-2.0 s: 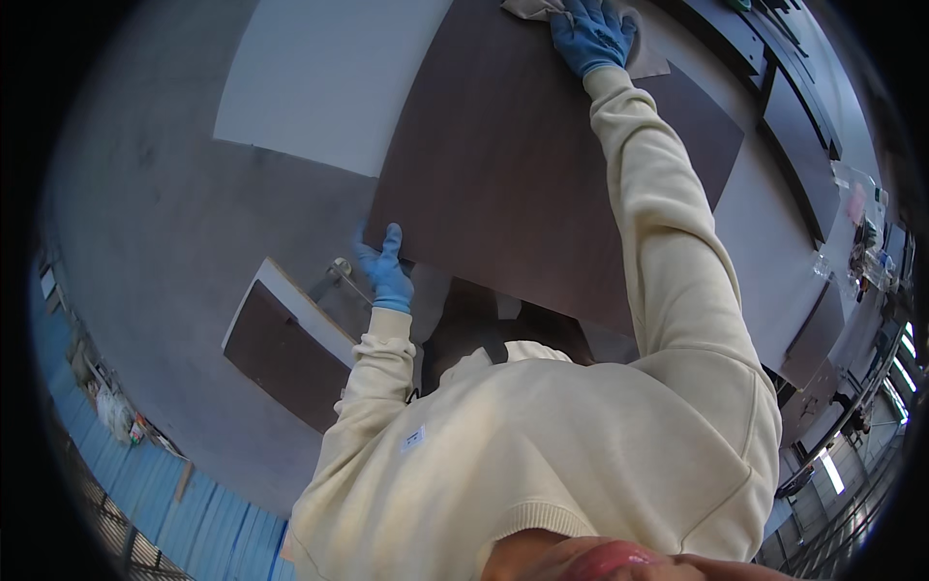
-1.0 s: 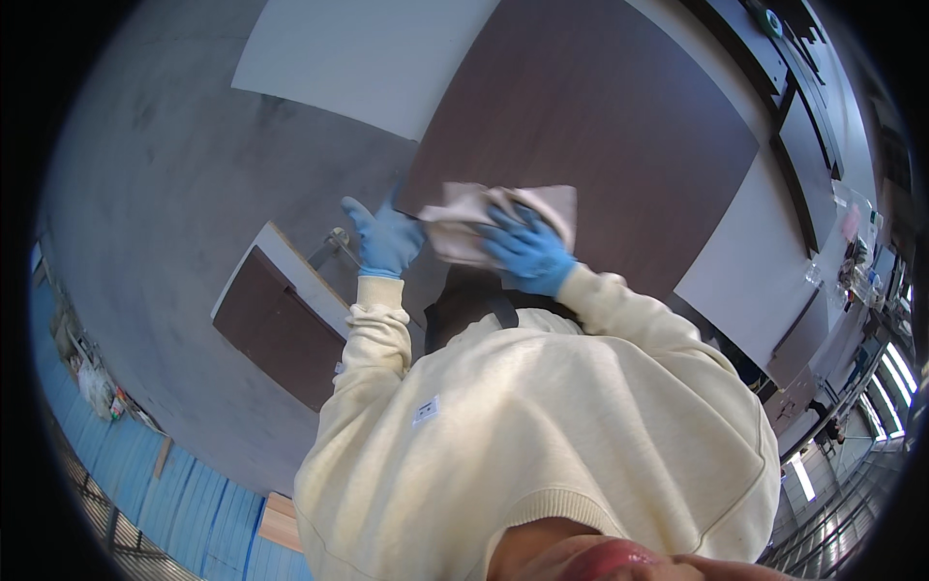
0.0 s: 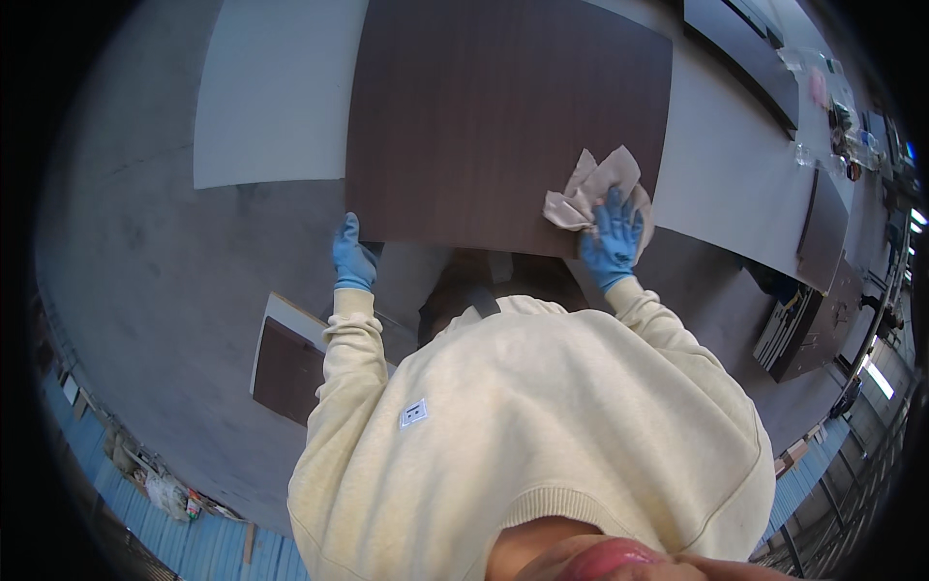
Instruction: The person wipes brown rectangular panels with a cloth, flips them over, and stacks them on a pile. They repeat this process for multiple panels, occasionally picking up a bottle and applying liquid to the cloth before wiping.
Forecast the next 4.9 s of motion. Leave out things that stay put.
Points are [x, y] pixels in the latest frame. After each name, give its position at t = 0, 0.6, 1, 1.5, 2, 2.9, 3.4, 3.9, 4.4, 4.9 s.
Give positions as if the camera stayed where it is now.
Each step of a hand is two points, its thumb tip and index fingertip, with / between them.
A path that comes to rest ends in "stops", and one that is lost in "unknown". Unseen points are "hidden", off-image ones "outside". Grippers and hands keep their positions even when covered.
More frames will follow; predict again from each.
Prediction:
brown square wooden panel with stickers: [505, 123] [510, 108] [509, 113] [503, 116] [510, 110] [631, 81] [256, 24] [334, 177] [388, 137] [475, 109]
beige wiping cloth: [598, 200] [402, 25] [396, 45] [592, 98] [711, 185] [764, 276] [764, 276] [764, 276] [764, 276] [750, 197]
left hand: [350, 214]/[357, 209] [343, 222]/[362, 214] [337, 222]/[359, 213] [333, 220]/[354, 214] [335, 210]/[350, 203] [436, 212]/[462, 216] [88, 217]/[95, 114] [231, 294]/[230, 263] [268, 226]/[284, 226] [333, 140]/[319, 176]
right hand: [584, 229]/[594, 200] [369, 53]/[367, 25] [382, 66]/[375, 44] [563, 113]/[568, 99] [689, 186]/[709, 177] [842, 288]/[860, 274] outside [436, 177]/[446, 120] [564, 162]/[586, 159] [709, 176]/[733, 170]

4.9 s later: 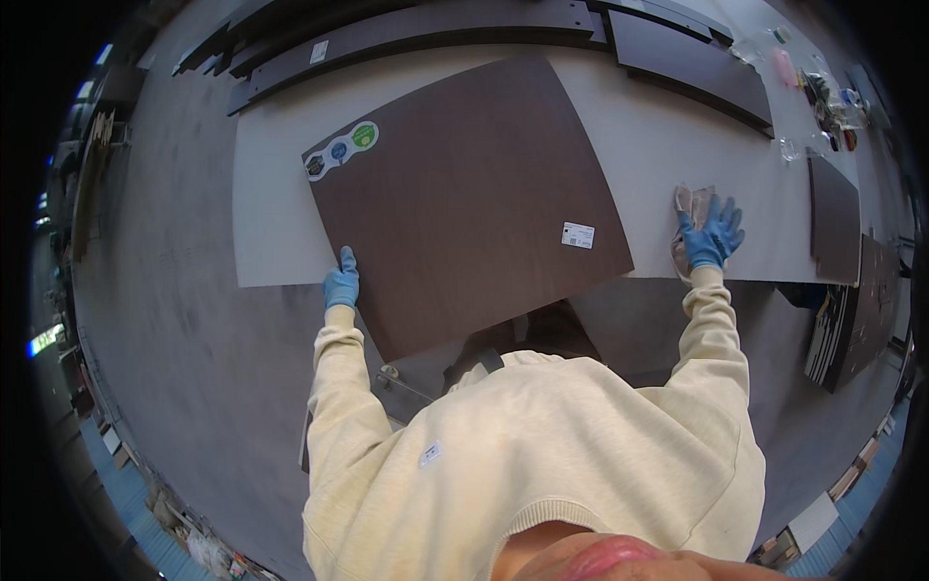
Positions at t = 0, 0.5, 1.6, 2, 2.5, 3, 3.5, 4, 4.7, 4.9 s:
beige wiping cloth: [697, 225] [677, 217] [333, 318] [345, 322] [360, 299] [467, 71] [431, 285] [368, 246] [508, 243] [535, 236]
left hand: [350, 246]/[345, 276] [324, 320]/[333, 325] [359, 351]/[390, 331] [346, 371]/[384, 329] [367, 350]/[400, 328] [379, 346]/[396, 337] [376, 343]/[396, 332] [361, 355]/[395, 335] [377, 342]/[387, 334] [377, 344]/[388, 337]
right hand: [685, 211]/[708, 197] [671, 216]/[685, 195] [397, 343]/[377, 343] [402, 343]/[374, 343] [409, 326]/[384, 326] [465, 80]/[465, 64] [443, 322]/[425, 320] [379, 288]/[357, 282] [519, 281]/[486, 271] [543, 271]/[517, 267]

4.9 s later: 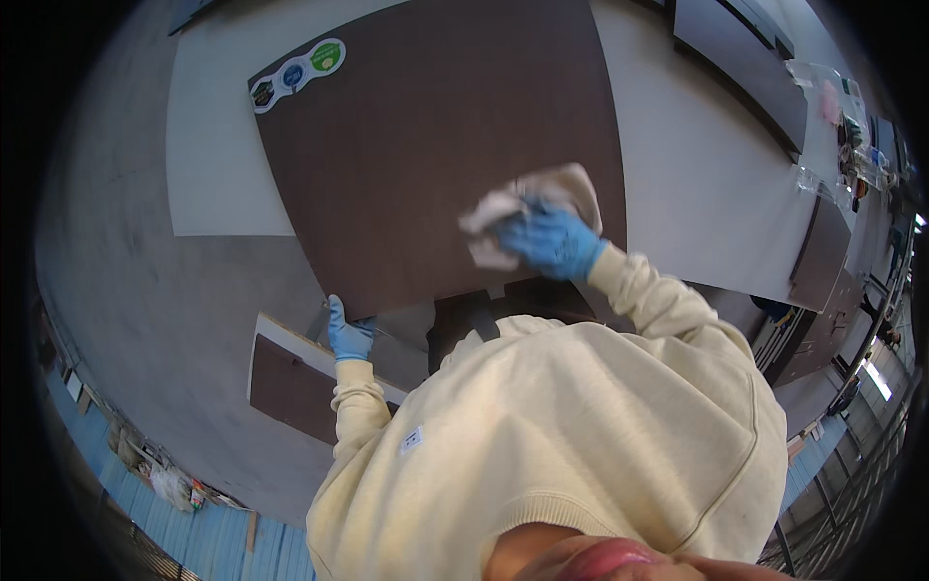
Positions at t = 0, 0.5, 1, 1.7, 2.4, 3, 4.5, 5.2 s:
brown square wooden panel with stickers: [443, 145] [435, 152] [443, 137] [450, 157] [735, 268] [764, 361] [764, 437] [771, 437]
beige wiping cloth: [531, 212] [579, 152] [707, 172] [703, 180] [703, 180] [703, 180] hidden hidden
left hand: [332, 297]/[344, 285] [326, 298]/[339, 286] [306, 248]/[313, 248] [280, 230]/[281, 219] [494, 275]/[489, 248] [765, 318]/[745, 321] [791, 415]/[789, 406] [788, 420]/[784, 416]
right hand: [530, 247]/[503, 241] [574, 188]/[561, 165] [670, 188]/[702, 165] [612, 179]/[603, 186] [719, 369]/[700, 360] [710, 418]/[696, 411] [723, 463]/[720, 454] [745, 463]/[738, 459]

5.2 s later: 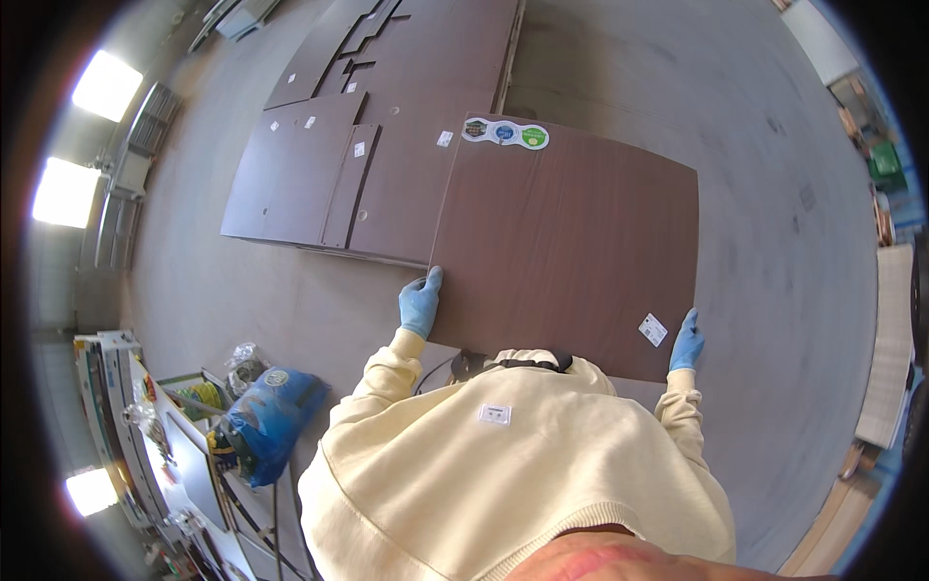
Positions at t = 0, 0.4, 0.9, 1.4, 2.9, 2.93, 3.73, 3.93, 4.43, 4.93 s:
brown square wooden panel with stickers: [569, 247] [587, 132] [570, 51] [513, 31] [411, 49] [411, 49] [408, 39] [410, 45] stops
left hand: [437, 269]/[439, 285] [480, 155]/[475, 175] [519, 91]/[525, 111] [490, 78]/[504, 91] [403, 82]/[418, 87] [403, 81]/[418, 88] [422, 63]/[397, 63] [448, 67]/[415, 67] [450, 77]/[418, 72] [447, 77]/[418, 73]
right hand: [693, 309]/[679, 330] [706, 173]/[700, 202] [658, 42]/[668, 64] outside/[586, 13] [444, 6]/[455, 11] [444, 6]/[455, 11] [477, 22]/[461, 12] stops

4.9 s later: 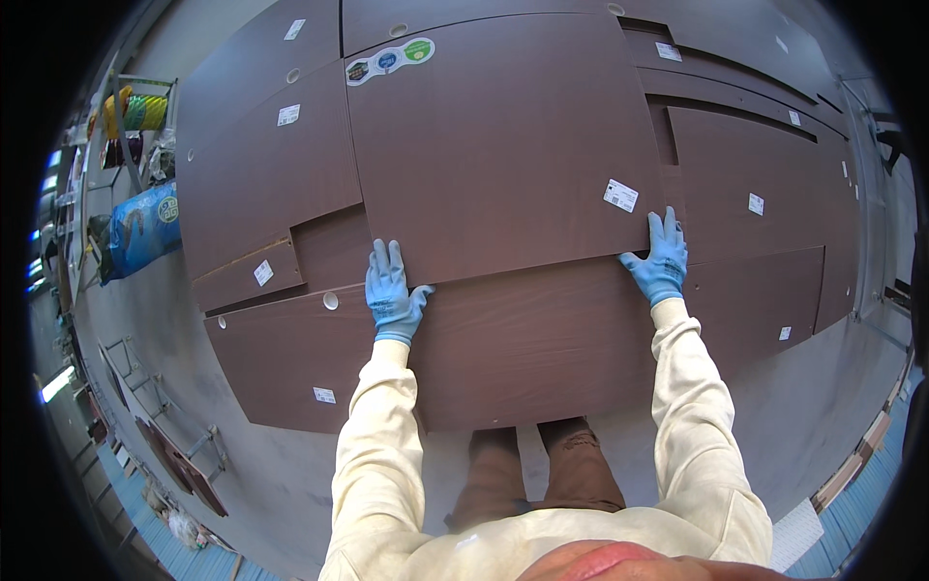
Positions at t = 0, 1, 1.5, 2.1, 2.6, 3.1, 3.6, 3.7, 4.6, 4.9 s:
brown square wooden panel with stickers: [501, 142] [499, 137] [497, 137] [499, 136] [492, 129] [496, 118] stops
left hand: [429, 286]/[393, 242] [432, 280]/[394, 239] [432, 277]/[395, 240] [432, 274]/[396, 241] [428, 275]/[394, 243] [427, 439]/[404, 430] [405, 503]/[404, 494] [370, 505]/[369, 496] [256, 488]/[263, 488] [211, 464]/[217, 466]
right hand: [624, 255]/[654, 214] [622, 250]/[651, 209] [619, 247]/[648, 206] [619, 245]/[648, 205] [620, 239]/[646, 201] [564, 336]/[573, 297] [487, 460]/[496, 439] [454, 472]/[464, 452] [236, 431]/[243, 421] [197, 420]/[203, 409]

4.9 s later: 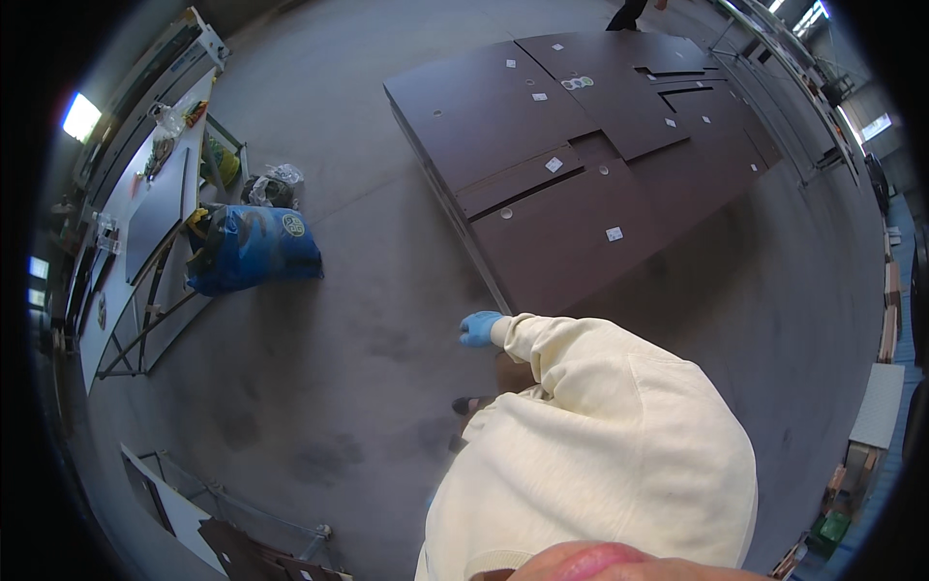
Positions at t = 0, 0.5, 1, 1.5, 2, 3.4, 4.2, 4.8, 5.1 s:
brown rectangular panel with notched corner: [157, 215] [157, 215] [157, 215] [157, 215] [157, 215] [160, 254] [211, 275] [349, 352] [460, 405]
left hand: [422, 478]/[431, 480] [305, 417]/[305, 412] [333, 501]/[344, 502] [196, 443]/[202, 444] [159, 364]/[159, 368] [127, 266]/[132, 272] [149, 233]/[159, 236] [281, 244]/[276, 250] [434, 272]/[415, 264]
right hand: [464, 338]/[465, 331] [474, 357]/[484, 353] [215, 332]/[219, 325] [235, 344]/[245, 337] [182, 265]/[184, 256] [165, 254]/[176, 269] [242, 379]/[247, 385] [387, 487]/[377, 487] [456, 523]/[439, 515]

